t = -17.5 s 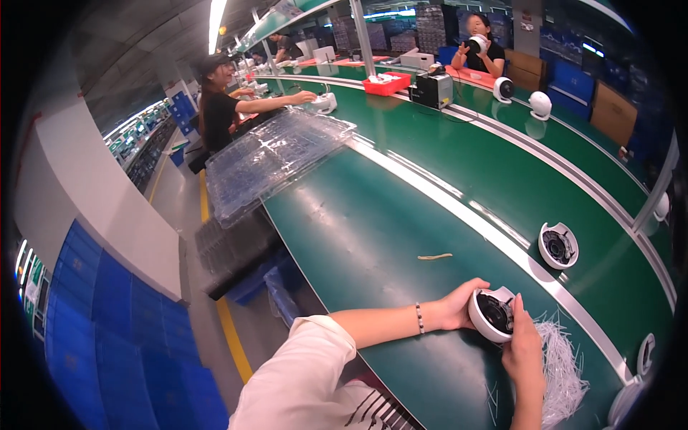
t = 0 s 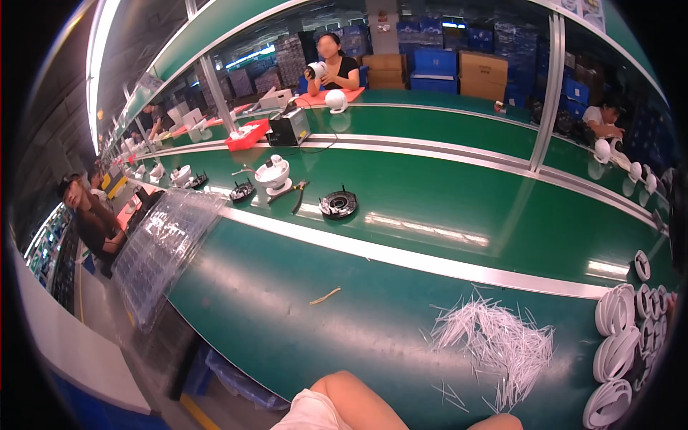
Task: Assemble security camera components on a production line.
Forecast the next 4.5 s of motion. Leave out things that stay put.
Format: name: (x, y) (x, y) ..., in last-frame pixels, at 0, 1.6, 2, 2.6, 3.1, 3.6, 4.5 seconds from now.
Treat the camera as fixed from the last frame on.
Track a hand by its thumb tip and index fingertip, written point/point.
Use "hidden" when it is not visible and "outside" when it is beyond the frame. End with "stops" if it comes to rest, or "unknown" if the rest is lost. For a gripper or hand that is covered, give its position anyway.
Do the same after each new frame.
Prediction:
black round camera base: (338, 204) hidden (353, 235) (361, 267) (369, 281) (431, 321) (410, 351)
white plastic housing ring: (609, 403) (609, 403) (614, 399) (614, 394) (625, 383) (462, 340) (413, 350)

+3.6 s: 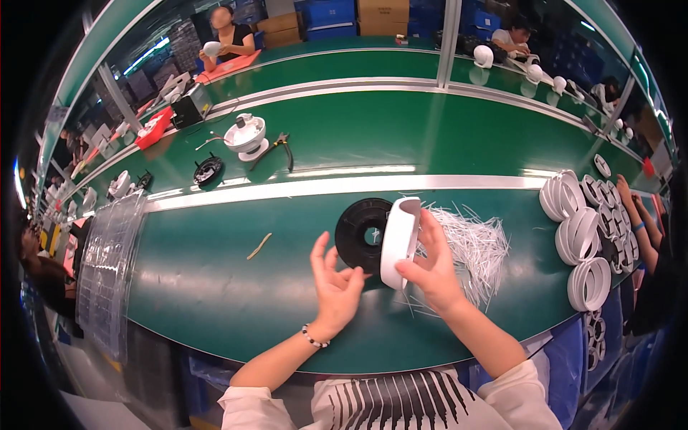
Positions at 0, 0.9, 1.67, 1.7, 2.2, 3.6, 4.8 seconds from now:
black round camera base: (363, 234) (348, 267) (357, 260) (359, 256) (414, 165) (419, 117) (419, 117)
white plastic housing ring: (401, 243) (351, 266) (360, 260) (363, 255) (418, 168) (420, 118) (420, 118)
black and yellow cutting pliers: (279, 148) (279, 148) (279, 148) (279, 148) (279, 148) (308, 159) (233, 270)
black round camera base: (209, 171) (209, 171) (209, 171) (209, 171) (209, 171) (209, 171) (252, 159)
white plastic housing ring: (590, 284) (590, 284) (590, 284) (590, 284) (590, 284) (590, 284) (582, 319)
left hand: (359, 269)/(325, 232) (319, 244)/(354, 233) (349, 265)/(376, 233) (355, 262)/(381, 232) (388, 155)/(397, 160) (279, 167)/(277, 166) (240, 153)/(236, 137)
right hand: (393, 264)/(422, 212) (342, 314)/(381, 230) (337, 300)/(400, 227) (340, 295)/(404, 226) (406, 257)/(460, 203) (369, 291)/(385, 244) (558, 346)/(609, 294)

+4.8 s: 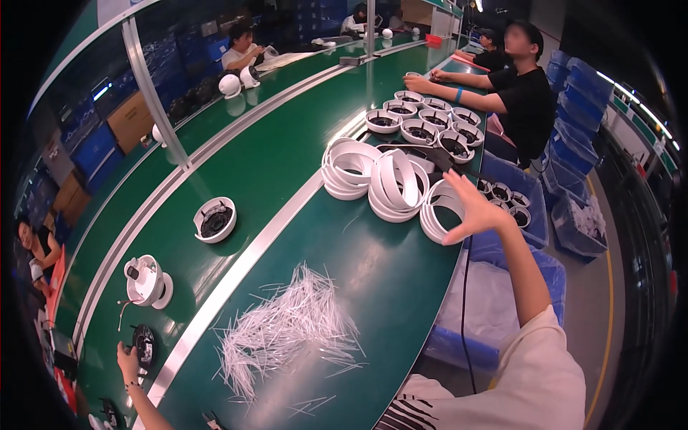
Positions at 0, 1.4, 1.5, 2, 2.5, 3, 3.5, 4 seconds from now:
black round camera base: (143, 346) (200, 409) (198, 409) (192, 418) (191, 414) (192, 416) (201, 426) outside
white plastic housing ring: (446, 210) (197, 405) (195, 402) (196, 413) (195, 408) (193, 418) (202, 428) outside
left hand: (133, 349)/(119, 338) (158, 405)/(189, 382) (162, 404)/(185, 383) (164, 412)/(177, 387) (161, 415)/(172, 389) (143, 420)/(177, 386) (176, 429)/(190, 408) (164, 426)/(181, 411)
right hand: (447, 245)/(447, 175) outside/(185, 358) outside/(185, 357) outside/(174, 376) outside/(172, 367) outside/(163, 392) outside/(168, 407) outside/(165, 417)

